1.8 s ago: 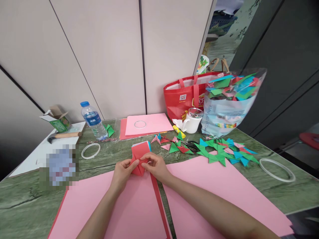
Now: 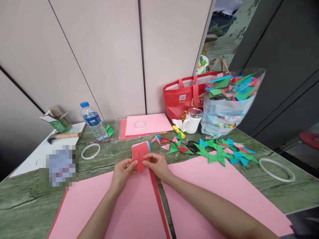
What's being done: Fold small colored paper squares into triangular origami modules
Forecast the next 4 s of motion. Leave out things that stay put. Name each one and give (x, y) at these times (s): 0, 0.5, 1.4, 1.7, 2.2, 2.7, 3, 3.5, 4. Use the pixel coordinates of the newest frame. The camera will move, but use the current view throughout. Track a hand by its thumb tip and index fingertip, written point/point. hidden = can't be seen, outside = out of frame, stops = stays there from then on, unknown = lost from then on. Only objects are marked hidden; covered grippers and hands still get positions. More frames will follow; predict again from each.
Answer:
right hand: (143, 163)/(143, 159) (144, 162)/(143, 159) (144, 162)/(141, 159) (144, 163)/(141, 160) (143, 163)/(140, 160) (142, 165)/(142, 161) (144, 163)/(143, 160) (144, 165)/(142, 161) (143, 169)/(138, 169)

